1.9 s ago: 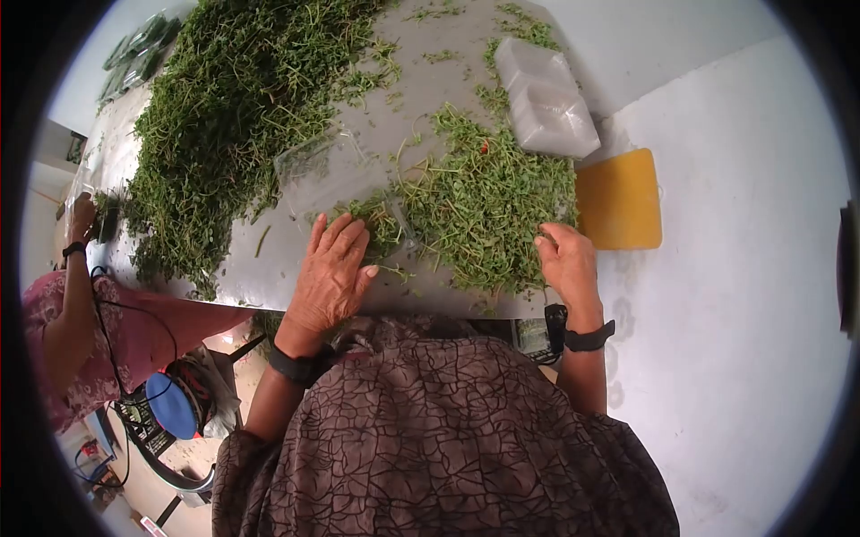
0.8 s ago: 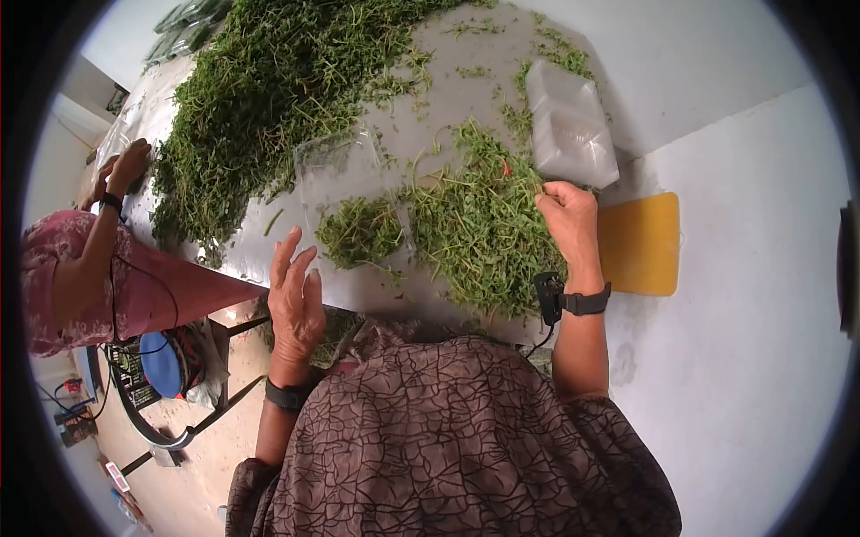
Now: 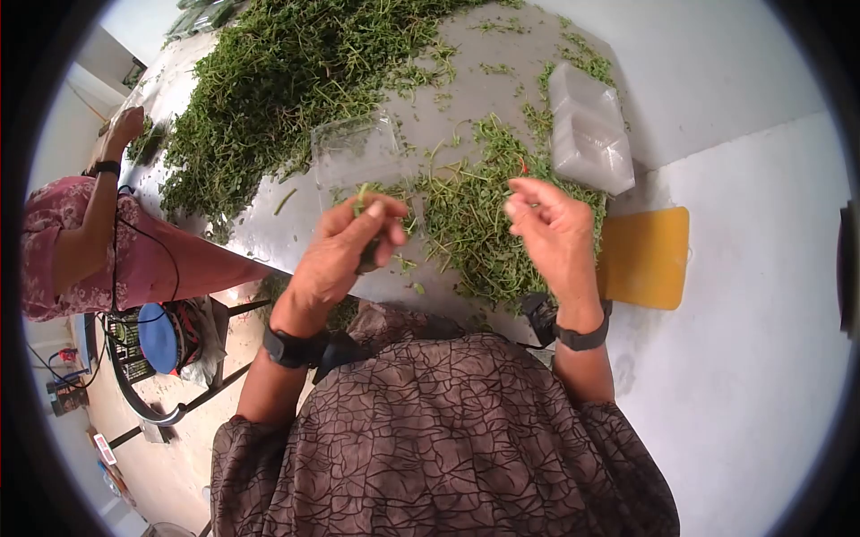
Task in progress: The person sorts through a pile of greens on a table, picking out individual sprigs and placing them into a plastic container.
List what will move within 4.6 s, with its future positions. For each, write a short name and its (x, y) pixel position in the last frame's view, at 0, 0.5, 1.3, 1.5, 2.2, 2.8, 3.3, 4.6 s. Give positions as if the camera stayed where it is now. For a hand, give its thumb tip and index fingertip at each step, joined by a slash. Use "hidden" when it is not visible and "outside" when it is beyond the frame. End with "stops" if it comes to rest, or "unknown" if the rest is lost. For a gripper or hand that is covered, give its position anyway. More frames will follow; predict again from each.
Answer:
small bunch of green sprigs: (364, 217) (328, 241) (471, 219) (438, 214) (438, 219) (519, 228) (493, 229) (318, 213)
left hand: (378, 205)/(402, 210) (339, 226)/(356, 234) (489, 228)/(501, 210) (445, 183)/(460, 189) (453, 206)/(471, 212) (523, 238)/(521, 253) (498, 245)/(495, 268) (320, 192)/(338, 183)
right hand: (505, 210)/(511, 181) (531, 210)/(543, 215) (511, 236)/(507, 233) (537, 217)/(546, 196) (466, 247)/(476, 257) (520, 264)/(510, 258) (509, 267)/(498, 262) (440, 210)/(438, 207)

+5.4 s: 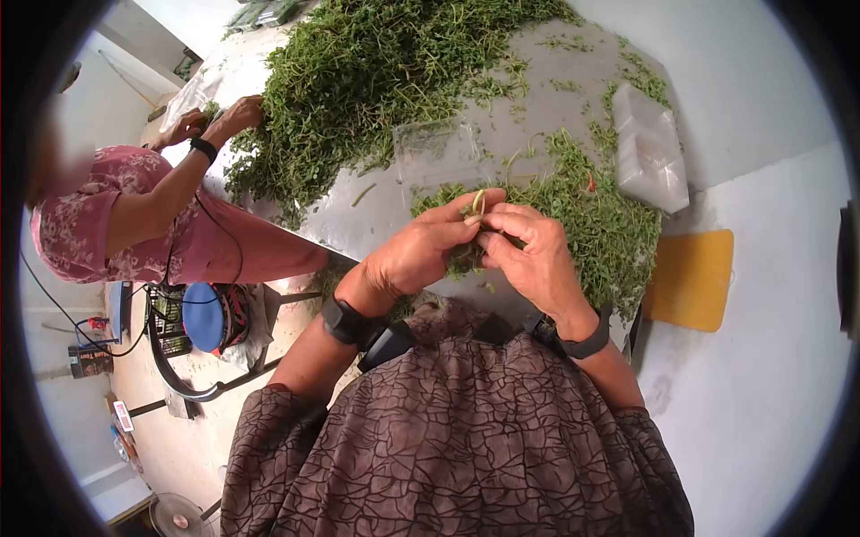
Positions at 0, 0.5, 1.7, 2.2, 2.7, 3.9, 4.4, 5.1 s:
left hand: (478, 218)/(502, 200) (472, 218)/(482, 211) (408, 222)/(423, 199) (457, 233)/(468, 204) (444, 245)/(460, 212) (448, 252)/(453, 232) (431, 228)/(437, 218) (436, 247)/(439, 218)
right hand: (480, 239)/(480, 220) (497, 211)/(501, 214) (518, 207)/(516, 189) (486, 243)/(483, 217) (498, 223)/(491, 196) (478, 267)/(495, 251) (497, 250)/(509, 219) (455, 265)/(457, 232)

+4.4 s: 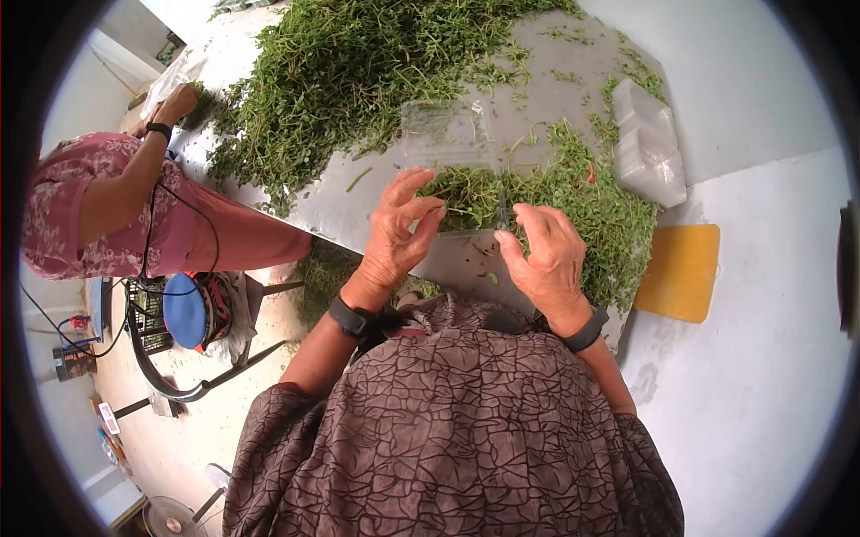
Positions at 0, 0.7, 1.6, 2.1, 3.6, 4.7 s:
left hand: (435, 215)/(442, 205) (439, 236)/(443, 206) (361, 209)/(370, 196) (368, 202)/(375, 187) (376, 205)/(379, 199) (381, 206)/(383, 200)
right hand: (504, 240)/(519, 208) (458, 254)/(461, 220) (617, 223)/(613, 223) (556, 236)/(560, 233) (564, 212)/(566, 209) (522, 246)/(525, 233)

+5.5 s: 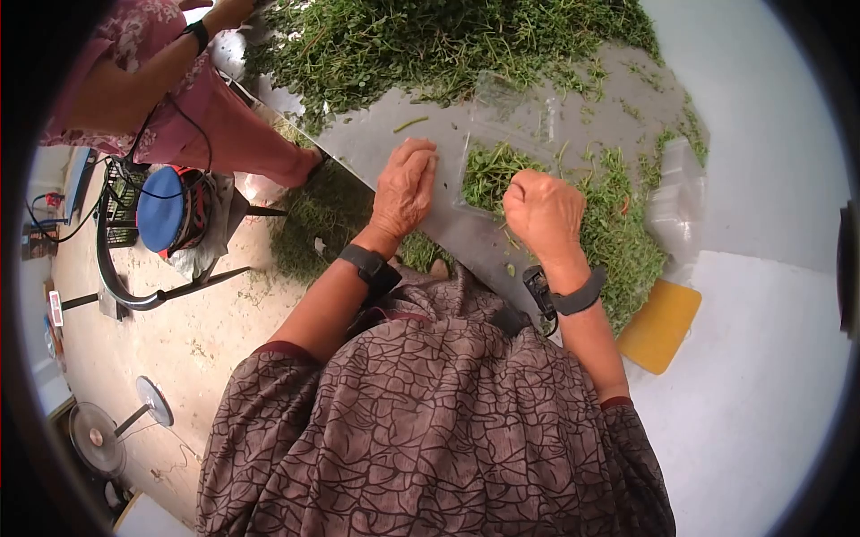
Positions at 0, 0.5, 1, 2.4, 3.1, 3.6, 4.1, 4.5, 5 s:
thin green sprig: hidden (532, 194) (529, 219) (513, 187) hidden hidden hidden hidden hidden
left hand: (432, 162)/(434, 156) (431, 164)/(434, 158) (432, 164)/(437, 160) (492, 197)/(512, 180) (471, 179)/(502, 152) (479, 212)/(500, 195) (487, 216)/(505, 198) (485, 214)/(503, 200) (456, 194)/(476, 184)
right hand: (517, 190)/(524, 199) (542, 184)/(535, 189) (540, 210)/(537, 207) (522, 191)/(517, 198) (606, 286)/(602, 288) (546, 373)/(549, 375) (570, 358)/(560, 358) (592, 343)/(594, 338) (567, 260)/(574, 264)

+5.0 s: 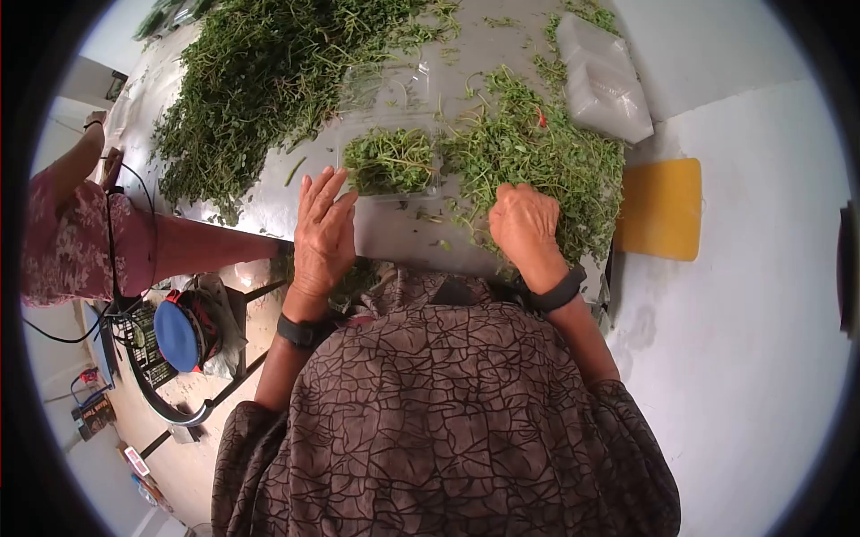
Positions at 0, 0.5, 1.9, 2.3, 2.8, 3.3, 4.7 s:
left hand: (344, 211)/(353, 193) (355, 212)/(362, 196) (335, 219)/(335, 204) (334, 216)/(329, 189) (380, 208)/(378, 173) (321, 208)/(324, 188) (328, 196)/(328, 185)
right hand: (499, 205)/(507, 205) (509, 211)/(520, 215) (436, 138)/(433, 129) (462, 147)/(459, 129) (530, 165)/(533, 150) (529, 148)/(540, 153) (535, 127)/(552, 136)

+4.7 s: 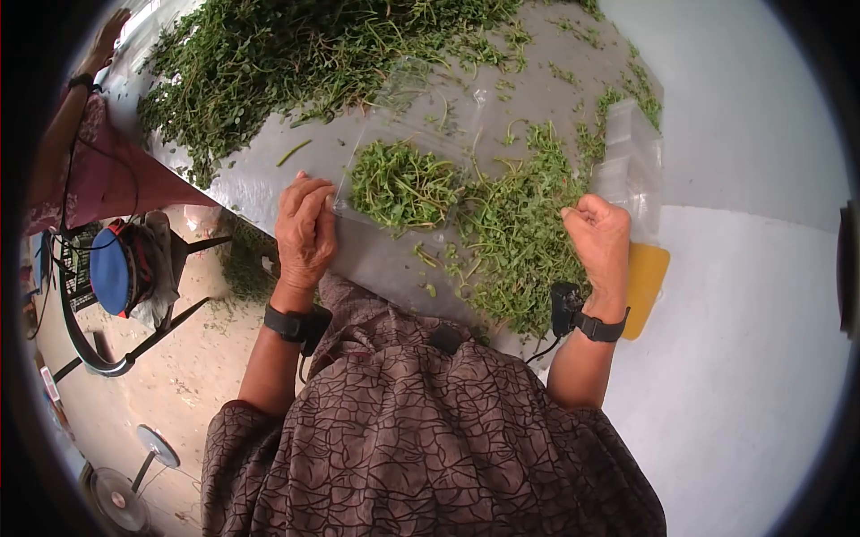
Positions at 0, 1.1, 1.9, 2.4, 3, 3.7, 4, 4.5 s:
left hand: (326, 198)/(331, 188) (327, 198)/(332, 191) (327, 197)/(332, 190) (321, 196)/(327, 192) (370, 239)/(395, 184) (332, 231)/(348, 197) (347, 233)/(368, 208) (372, 237)/(382, 214)
right hand: (566, 212)/(580, 229) (575, 201)/(574, 219) (463, 229)/(461, 195) (414, 252)/(413, 226) (422, 246)/(423, 211) (483, 258)/(489, 227) (458, 269)/(460, 242) (449, 275)/(452, 250)

